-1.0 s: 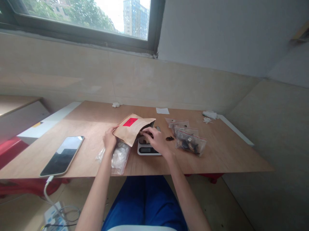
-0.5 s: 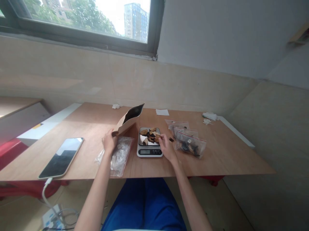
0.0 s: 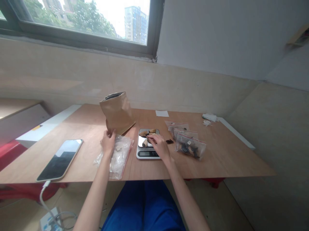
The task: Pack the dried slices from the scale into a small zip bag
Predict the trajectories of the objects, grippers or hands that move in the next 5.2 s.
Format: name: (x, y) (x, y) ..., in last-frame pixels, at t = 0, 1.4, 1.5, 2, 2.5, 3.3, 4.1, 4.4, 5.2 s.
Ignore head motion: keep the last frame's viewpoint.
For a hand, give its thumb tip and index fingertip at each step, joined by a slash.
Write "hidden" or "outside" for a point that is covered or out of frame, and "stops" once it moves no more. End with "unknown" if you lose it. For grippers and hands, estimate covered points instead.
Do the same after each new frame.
pile of empty clear zip bags: (118, 157) (115, 163) (115, 162) (110, 158) (105, 158) stops
small clear zip bag: hidden hidden hidden (120, 154) (131, 148) (130, 145) (133, 145) (133, 145) (133, 141)
bunch of dried slices: hidden hidden hidden hidden hidden (156, 140) (155, 139) (156, 138) (143, 140)
left hand: (115, 129)/(113, 130) (116, 147)/(118, 150) (120, 153)/(119, 157) (116, 155)/(114, 160) (133, 150)/(132, 157) (125, 137)/(120, 146) (130, 137)/(129, 146) (130, 138)/(128, 146) (135, 139)/(133, 147)
right hand: (150, 138)/(146, 137) (124, 170)/(122, 165) (125, 170)/(122, 165) (128, 168)/(123, 167) (135, 142)/(134, 148) (158, 139)/(158, 131) (157, 139)/(155, 138) (159, 136)/(157, 137) (145, 137)/(146, 142)

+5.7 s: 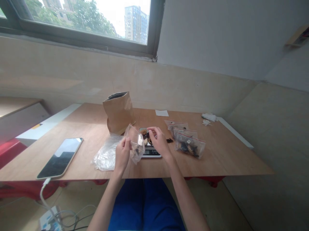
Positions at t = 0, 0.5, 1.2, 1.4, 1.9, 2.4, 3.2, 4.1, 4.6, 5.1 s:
small clear zip bag: (135, 144) (128, 143) (133, 145) (135, 145) (137, 150) (133, 145) (134, 147) (138, 150) (140, 153) (138, 150)
bunch of dried slices: (136, 151) (129, 151) (134, 153) (136, 153) hidden hidden hidden hidden hidden hidden
bunch of dried slices: (146, 141) (146, 140) (151, 133) (142, 134) (137, 143) hidden hidden hidden hidden hidden
bunch of dried slices: hidden (144, 133) (144, 133) (144, 134) (144, 134) (144, 135) (143, 135) (138, 131) (138, 140) (136, 143)
left hand: (130, 137)/(130, 147) (123, 137)/(124, 146) (128, 138)/(128, 146) (131, 138)/(131, 147) (130, 142)/(132, 151) (124, 142)/(125, 149) (126, 142)/(127, 149) (129, 140)/(132, 147) (133, 141)/(134, 150) (129, 142)/(130, 149)
right hand: (150, 131)/(146, 130) (143, 142)/(144, 137) (149, 134)/(149, 128) (140, 136)/(141, 129) (140, 134)/(135, 132) (141, 139)/(140, 132) (144, 137)/(140, 135) (140, 131)/(137, 130) (138, 137)/(139, 139) (149, 140)/(149, 133)

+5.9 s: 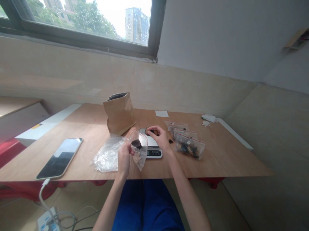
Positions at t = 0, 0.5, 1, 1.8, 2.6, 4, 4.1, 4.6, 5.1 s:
small clear zip bag: (139, 150) (139, 152) (139, 150) (151, 155) (148, 158) stops
bunch of dried slices: (151, 132) (142, 136) (139, 142) hidden hidden hidden hidden hidden hidden
left hand: (130, 142)/(131, 150) (130, 144)/(131, 152) (129, 144)/(127, 152) (130, 148)/(130, 143) (131, 147)/(135, 149) (136, 149)/(138, 146) stops
right hand: (148, 131)/(148, 130) (137, 138)/(137, 132) (142, 131)/(139, 131) (163, 150)/(159, 149) (161, 147)/(161, 150) (161, 149)/(160, 149) (161, 149)/(159, 150) (161, 148)/(160, 149) (164, 148)/(159, 147)

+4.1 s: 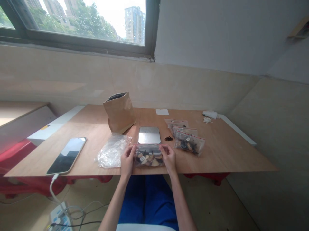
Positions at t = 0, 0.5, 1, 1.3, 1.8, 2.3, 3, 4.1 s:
left hand: (136, 146)/(138, 146) (137, 146)/(138, 147) (138, 147)/(138, 146) (138, 147)/(138, 148) (135, 146)/(137, 147) (136, 147)/(137, 145) (136, 146)/(138, 147) (140, 151)/(142, 151)
right hand: (160, 146)/(159, 147) (161, 145)/(159, 146) (163, 144)/(159, 144) (163, 145)/(160, 145) (164, 145)/(160, 145) (160, 146)/(158, 145) (160, 146)/(158, 146) (155, 150)/(153, 150)

